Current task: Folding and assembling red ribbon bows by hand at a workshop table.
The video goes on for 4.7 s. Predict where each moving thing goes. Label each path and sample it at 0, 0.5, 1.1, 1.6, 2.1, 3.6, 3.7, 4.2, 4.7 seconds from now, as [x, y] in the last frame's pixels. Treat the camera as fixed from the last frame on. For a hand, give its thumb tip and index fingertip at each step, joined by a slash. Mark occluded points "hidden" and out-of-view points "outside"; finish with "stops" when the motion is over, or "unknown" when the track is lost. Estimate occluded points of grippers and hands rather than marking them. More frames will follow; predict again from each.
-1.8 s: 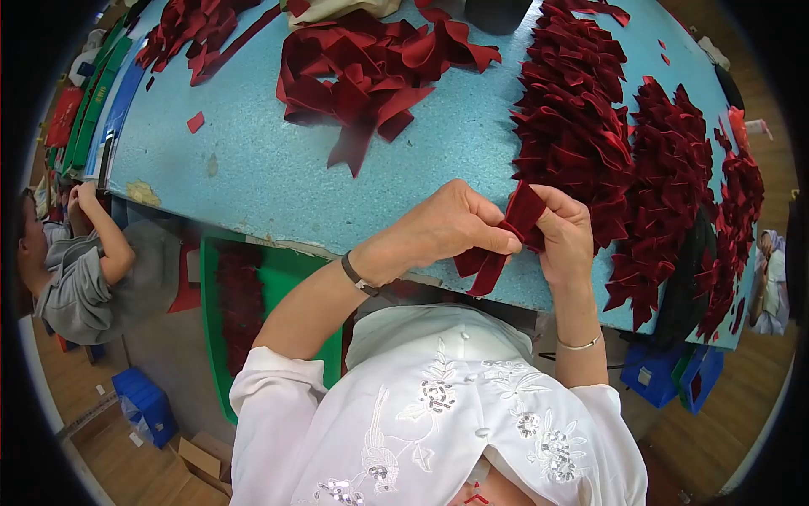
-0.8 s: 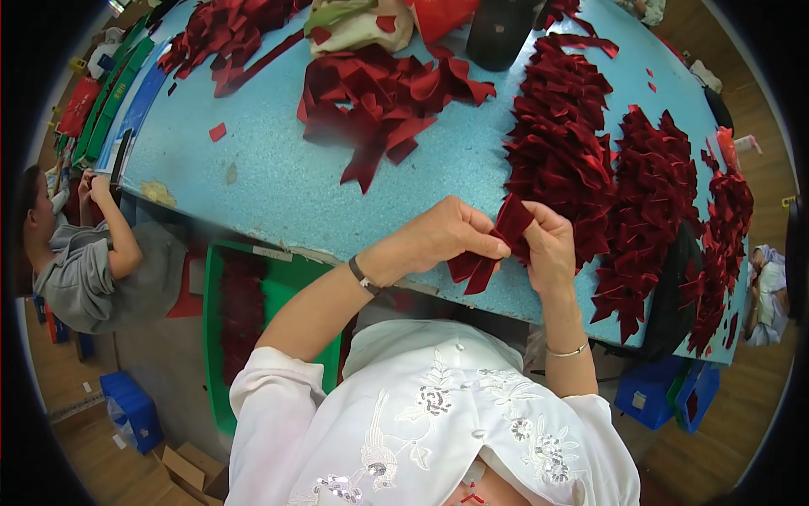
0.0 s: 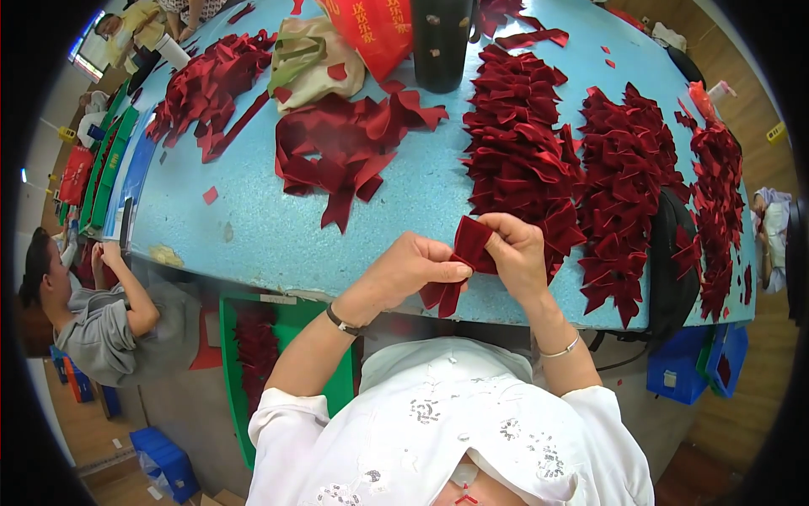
red velvet ribbon bow: [463, 262] [469, 260] [467, 259] [457, 274] [461, 282] [441, 256] [442, 256] [448, 259] [432, 245]
left hand: [467, 268]/[464, 280] [474, 265]/[471, 274] [474, 267]/[475, 273] [461, 286]/[462, 285] [468, 291]/[469, 290] [440, 261]/[447, 253] [441, 262]/[447, 254] [443, 263]/[445, 249] [427, 246]/[428, 235]
right hand: [478, 229]/[475, 222] [479, 226]/[474, 223] [480, 225]/[472, 223] [482, 240]/[473, 230] [480, 256]/[474, 247] [464, 256]/[462, 244] [462, 258]/[463, 245] [467, 246]/[467, 230] [489, 221]/[484, 208]

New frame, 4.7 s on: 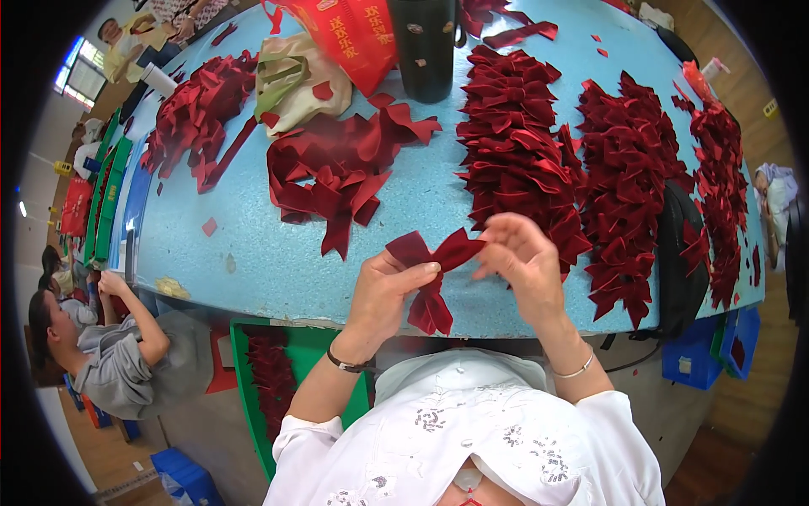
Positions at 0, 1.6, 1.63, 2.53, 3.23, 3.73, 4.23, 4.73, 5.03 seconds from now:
red velvet ribbon bow: [435, 266] [430, 257] [430, 251] [456, 266] [460, 277] [453, 271] [439, 255] [433, 253] [431, 255]
left hand: [431, 267]/[430, 255] [431, 267]/[428, 254] [430, 263]/[427, 250] [452, 273]/[459, 251] [456, 287]/[466, 261] [457, 285]/[463, 265] [449, 265]/[449, 250] [445, 252]/[442, 240] [438, 249]/[435, 239]
right hand: [491, 238]/[485, 225] [465, 266]/[463, 249] [466, 262]/[462, 246] [466, 271]/[469, 271] [468, 290]/[475, 293] [472, 289]/[482, 287] [466, 265]/[462, 262] [461, 256]/[458, 254] [457, 253]/[455, 251]

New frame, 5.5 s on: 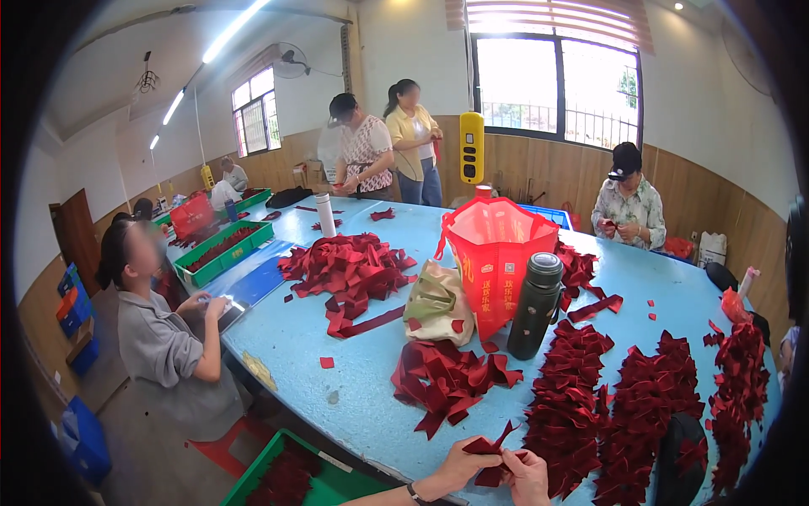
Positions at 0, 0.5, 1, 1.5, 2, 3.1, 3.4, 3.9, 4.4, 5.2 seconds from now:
red velvet ribbon bow: [493, 455] [491, 460] [480, 456] [489, 458] [486, 451] [492, 484] [493, 487] [495, 483] [487, 488] [488, 489]
left hand: [497, 457]/[499, 449] [499, 460]/[498, 451] [485, 459]/[484, 451] [492, 459]/[490, 451] [487, 451]/[486, 445] [483, 456]/[483, 437] [497, 473]/[500, 463] [500, 481]/[501, 459] [491, 483]/[486, 461] [498, 483]/[495, 474]
right hand: [507, 451]/[506, 457] [511, 453]/[508, 459] [539, 450]/[532, 452] [513, 457]/[507, 459] [507, 468]/[511, 462] [511, 478]/[507, 477] [510, 483]/[504, 481] [507, 478]/[505, 477] [503, 480]/[504, 483] [499, 472]/[500, 472]

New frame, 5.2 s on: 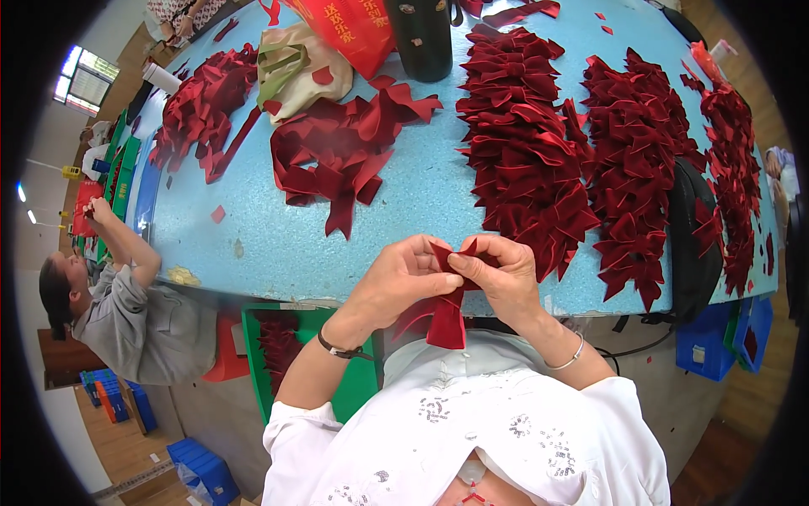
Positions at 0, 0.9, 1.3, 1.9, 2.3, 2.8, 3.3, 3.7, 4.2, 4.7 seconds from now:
red velvet ribbon bow: [449, 291] [441, 285] [439, 267] [431, 263] [438, 276] [438, 275] [434, 268] [434, 256] [421, 238] [420, 243]
left hand: [459, 278]/[452, 260] [441, 292]/[433, 293] [435, 265]/[438, 259] [435, 261]/[438, 255] [451, 270]/[452, 263] [446, 266]/[447, 252] [439, 263]/[438, 247] [427, 254]/[426, 244] [397, 234]/[394, 216] [409, 244]/[411, 228]
right hand: [454, 260]/[455, 258] [476, 213]/[472, 204] [465, 246]/[464, 229] [472, 230]/[468, 231] [450, 244]/[446, 239] [449, 234]/[443, 234] [454, 231]/[451, 240] [456, 220]/[451, 222] [439, 240]/[437, 228] [421, 255]/[422, 248]

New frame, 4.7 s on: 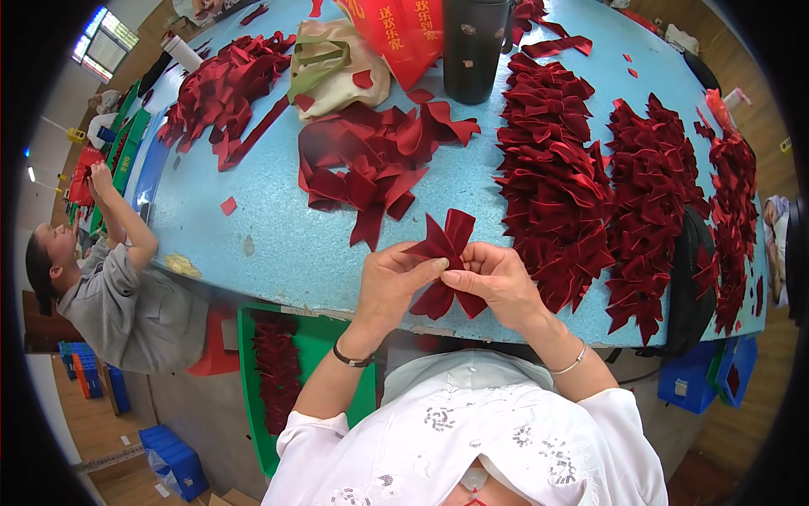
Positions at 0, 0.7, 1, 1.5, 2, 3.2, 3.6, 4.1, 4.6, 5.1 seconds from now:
red velvet ribbon bow: [449, 263] [467, 257] [475, 242] [460, 254] [438, 247] [352, 186] [329, 201] [340, 224] [353, 230] [365, 238]
left hand: [439, 263]/[440, 247] [450, 247]/[462, 244] [460, 233]/[473, 223] [447, 262]/[443, 246] [432, 249]/[427, 244] [277, 207]/[277, 199] [311, 205]/[307, 191] [325, 223]/[315, 213] [333, 226]/[325, 217] [342, 236]/[339, 223]
right hand: [449, 274]/[448, 267] [480, 250]/[478, 255] [480, 238]/[474, 236] [458, 274]/[454, 268] [439, 260]/[435, 251] [347, 147]/[348, 147] [333, 190]/[334, 191] [334, 211]/[342, 223] [354, 221]/[352, 224] [362, 230]/[362, 235]

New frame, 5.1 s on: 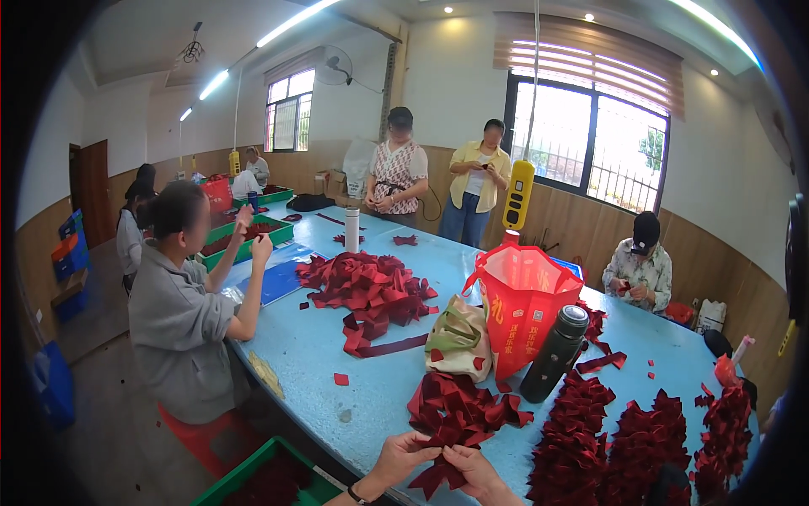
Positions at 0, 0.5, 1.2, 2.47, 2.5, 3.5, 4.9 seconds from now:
red velvet ribbon bow: [445, 455] [440, 458] [445, 459] [500, 468] [504, 465] [495, 439] [487, 448]
left hand: [435, 448]/[435, 440] [436, 446]/[425, 449] [438, 450]/[434, 459] [398, 327]/[400, 332] [411, 344]/[413, 346] [489, 427]/[489, 423] [473, 449]/[474, 443]
right hand: [443, 451]/[440, 454] [440, 450]/[435, 448] [444, 459]/[445, 463] [502, 447]/[498, 449] [505, 445]/[501, 447] [508, 436]/[500, 441] [493, 446]/[488, 443]

